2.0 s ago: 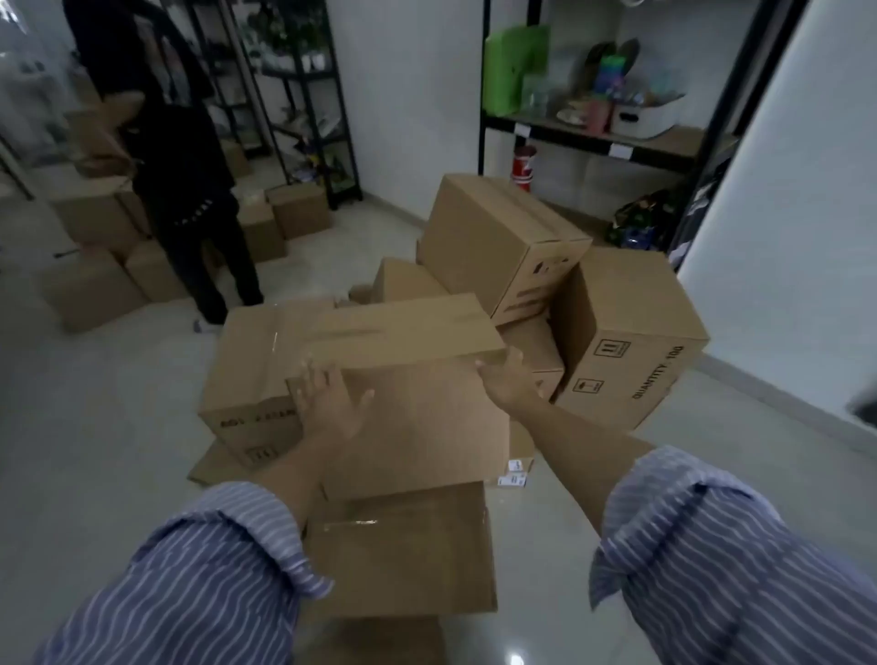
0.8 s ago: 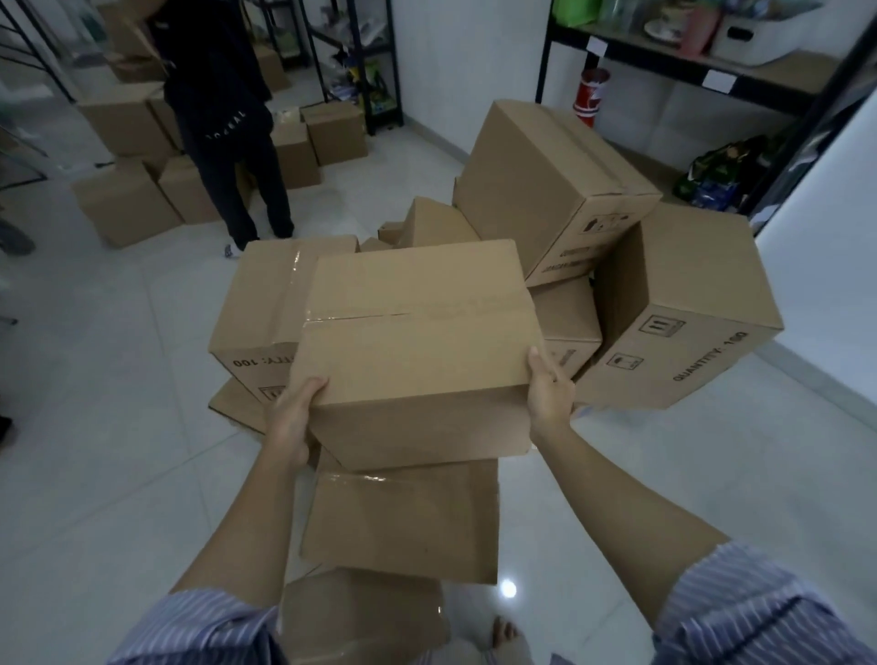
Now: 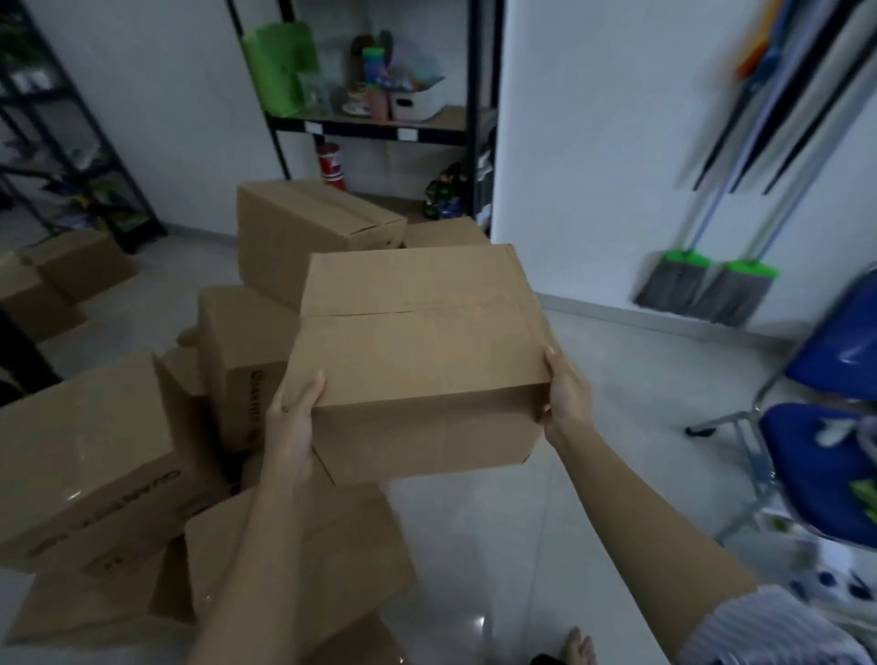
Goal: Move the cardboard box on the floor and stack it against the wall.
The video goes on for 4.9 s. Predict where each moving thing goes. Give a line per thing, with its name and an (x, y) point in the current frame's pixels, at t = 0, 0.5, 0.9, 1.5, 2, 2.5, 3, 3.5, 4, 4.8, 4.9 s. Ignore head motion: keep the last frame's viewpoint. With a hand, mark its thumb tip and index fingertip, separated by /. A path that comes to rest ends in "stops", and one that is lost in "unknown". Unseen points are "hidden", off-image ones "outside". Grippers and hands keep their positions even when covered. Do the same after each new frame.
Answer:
plain brown cardboard box: (422, 359) (619, 287) (681, 261) (629, 188) (587, 184) (555, 223) (532, 272) (523, 277) (528, 258) stops
taped cardboard box with print: (447, 233) (447, 233) (447, 233) (447, 233) (447, 233) (447, 233) (447, 233) (447, 233) (447, 233) (447, 233) (475, 216)
left hand: (325, 371)/(308, 365) (537, 268)/(498, 270) (613, 238)/(572, 246) (570, 176)/(551, 181) (539, 184)/(533, 179) (515, 224)/(508, 222) (499, 279)/(491, 276) (504, 282)/(500, 283) (504, 253)/(503, 253) (457, 242)/(444, 247) (450, 252)/(435, 256)
right hand: (547, 349)/(539, 352) (743, 288)/(731, 290) (804, 259)/(790, 267) (709, 193)/(705, 198) (644, 201)/(644, 202) (599, 240)/(597, 246) (569, 287)/(569, 291) (553, 297)/(555, 298) (550, 253)/(549, 252) (489, 224)/(485, 228) (486, 233)/(482, 232)

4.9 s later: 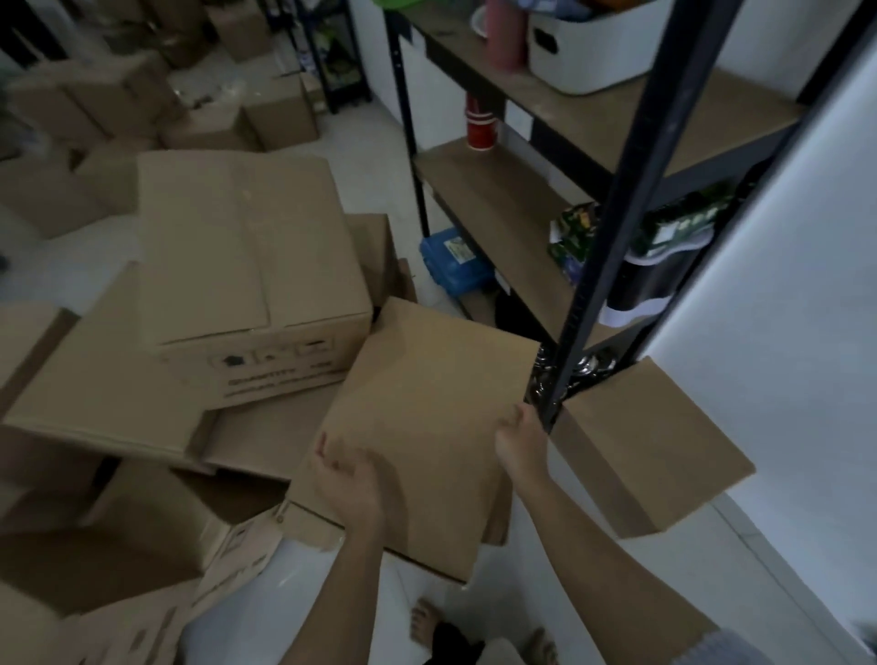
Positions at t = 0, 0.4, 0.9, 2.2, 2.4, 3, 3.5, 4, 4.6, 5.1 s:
taped cardboard box with print: (425, 428) (436, 429) (470, 423) (469, 444) (486, 466) (550, 510) (734, 581) outside (782, 606) (762, 588)
left hand: (350, 450)/(326, 436) (324, 462)/(271, 467) (374, 454)/(339, 460) (373, 466)/(346, 483) (367, 457)/(352, 467) (460, 464)/(431, 441) (698, 543)/(669, 492) (801, 612)/(767, 538) (706, 563)/(707, 516) (695, 571)/(682, 541)
right hand: (502, 423)/(512, 404) (475, 444)/(521, 417) (518, 442)/(539, 443) (535, 336)/(576, 327) (559, 361)/(596, 370) (740, 514)/(739, 522) outside outside outside outside

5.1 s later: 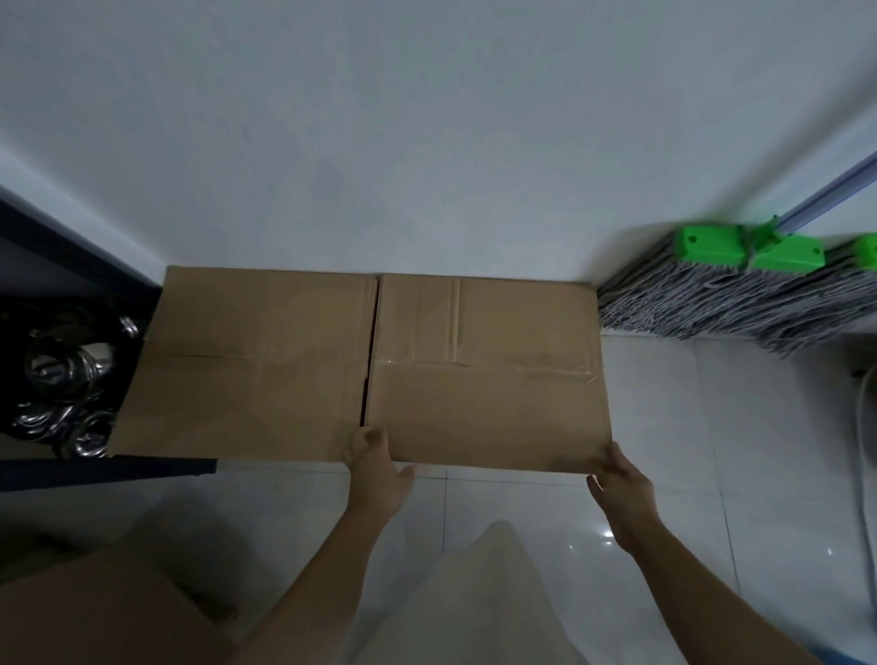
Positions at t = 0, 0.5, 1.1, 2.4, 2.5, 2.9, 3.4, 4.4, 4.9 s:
taped cardboard box with print: (486, 373) (465, 360) stops
left hand: (416, 459)/(386, 438) (411, 407)/(344, 376) unknown
right hand: (599, 477)/(608, 444) (463, 374)/(504, 332) unknown

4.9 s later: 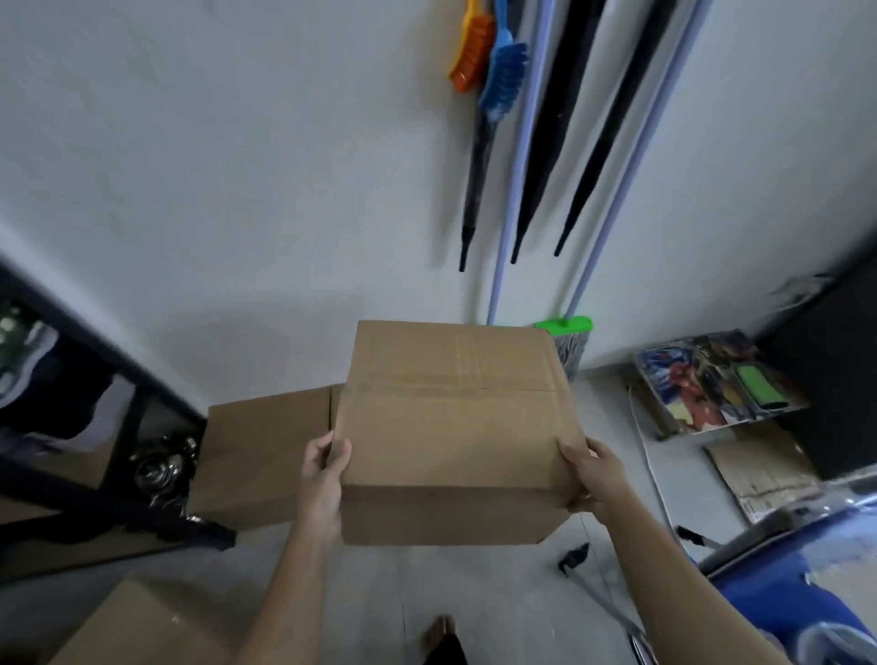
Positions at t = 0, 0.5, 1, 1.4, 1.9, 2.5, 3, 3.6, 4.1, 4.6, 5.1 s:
cardboard box with handling symbols: (459, 429) (528, 410) (556, 393) (553, 396) (522, 406) (502, 409) stops
brown cardboard box with taped seam: (144, 628) (144, 628) (144, 628) (144, 628) (144, 628) (144, 628) (144, 628) (144, 628) (144, 628) (144, 628) outside
left hand: (348, 442)/(343, 436) (447, 430)/(441, 421) (495, 420)/(493, 414) (494, 430)/(494, 422) (475, 443)/(470, 437) (497, 441)/(479, 430) (501, 409)/(476, 402) (307, 507)/(240, 509) outside outside outside
right hand: (562, 440)/(576, 440) (611, 429)/(631, 440) (624, 425)/(643, 431) (618, 414)/(637, 416) (574, 435)/(595, 434) (554, 435)/(581, 428) (524, 391)/(529, 365) (353, 461)/(345, 410) outside outside outside

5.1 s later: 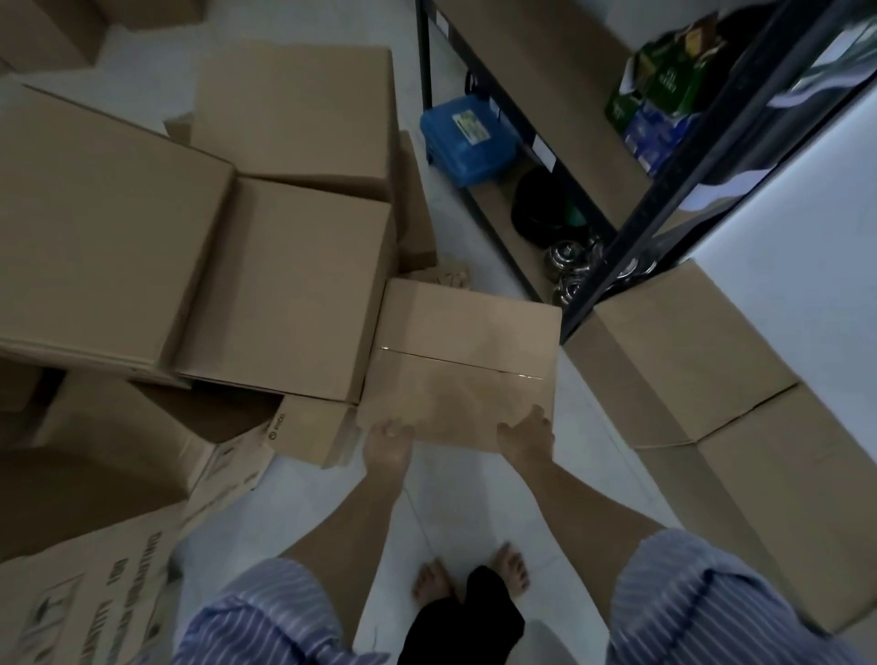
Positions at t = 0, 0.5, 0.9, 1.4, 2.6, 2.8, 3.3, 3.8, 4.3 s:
brown cardboard box with taped seam: (463, 365) (459, 367) (490, 372) (583, 376) (753, 349) (734, 338) (719, 330) (725, 332) (733, 322)
left hand: (410, 432)/(401, 425) (404, 392)/(369, 410) (405, 364)/(396, 360) (510, 341)/(495, 326) (758, 283)/(729, 238) (723, 272)/(698, 235) (676, 276)/(654, 289) (672, 284)/(641, 276) (676, 279)/(641, 262)
right hand: (502, 427)/(537, 406) (518, 395)/(557, 414) (572, 395)/(587, 411) (727, 458)/(730, 485) outside outside (827, 406)/(839, 428) (828, 416)/(836, 435) (841, 401)/(850, 420)

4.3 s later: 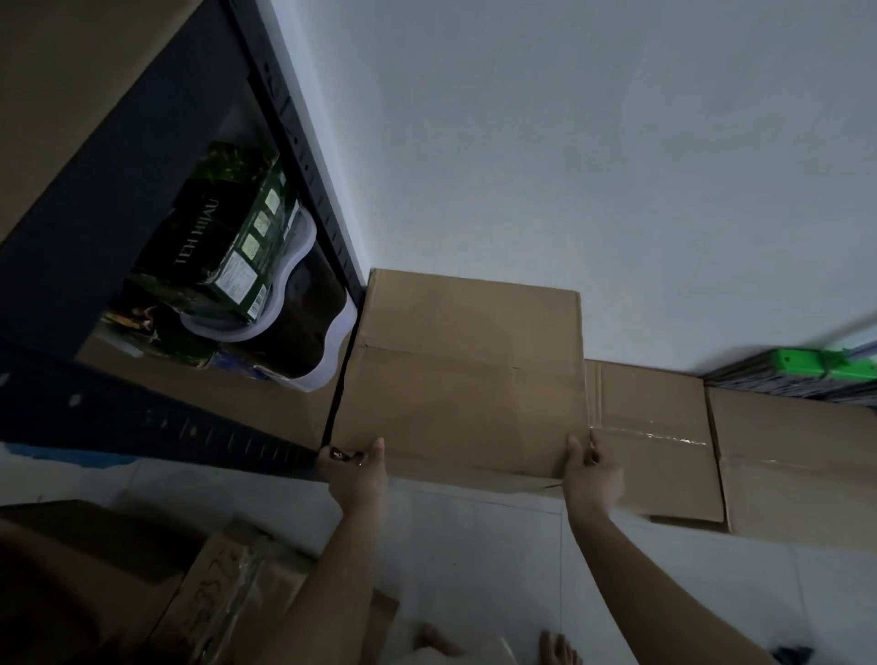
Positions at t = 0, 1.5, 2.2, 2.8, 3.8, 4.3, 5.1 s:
brown cardboard box with taped seam: (462, 377) (393, 521) stops
left hand: (381, 444)/(341, 447) outside unknown
right hand: (572, 437)/(590, 433) outside outside outside unknown

